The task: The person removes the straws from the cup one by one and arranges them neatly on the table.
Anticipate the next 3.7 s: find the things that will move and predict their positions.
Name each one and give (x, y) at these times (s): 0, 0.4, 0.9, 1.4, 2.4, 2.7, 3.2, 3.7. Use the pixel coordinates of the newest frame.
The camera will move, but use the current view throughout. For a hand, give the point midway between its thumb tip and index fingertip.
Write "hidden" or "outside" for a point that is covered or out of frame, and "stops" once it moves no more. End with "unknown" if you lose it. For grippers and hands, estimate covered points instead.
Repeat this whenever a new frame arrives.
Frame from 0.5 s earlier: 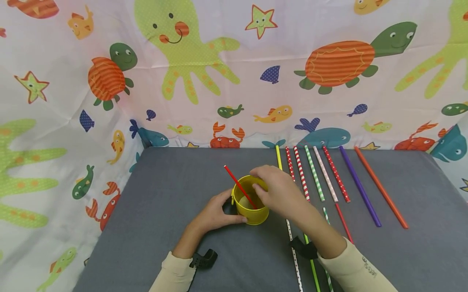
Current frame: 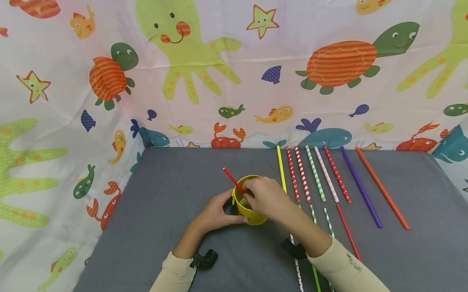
plain red straw: (240, 188) (239, 186) (264, 169) (309, 152) (342, 181) (349, 198) (358, 221) (369, 245)
right hand: (245, 195) (244, 191) (263, 171) (307, 154) (341, 180) (347, 192) (353, 213) (361, 231)

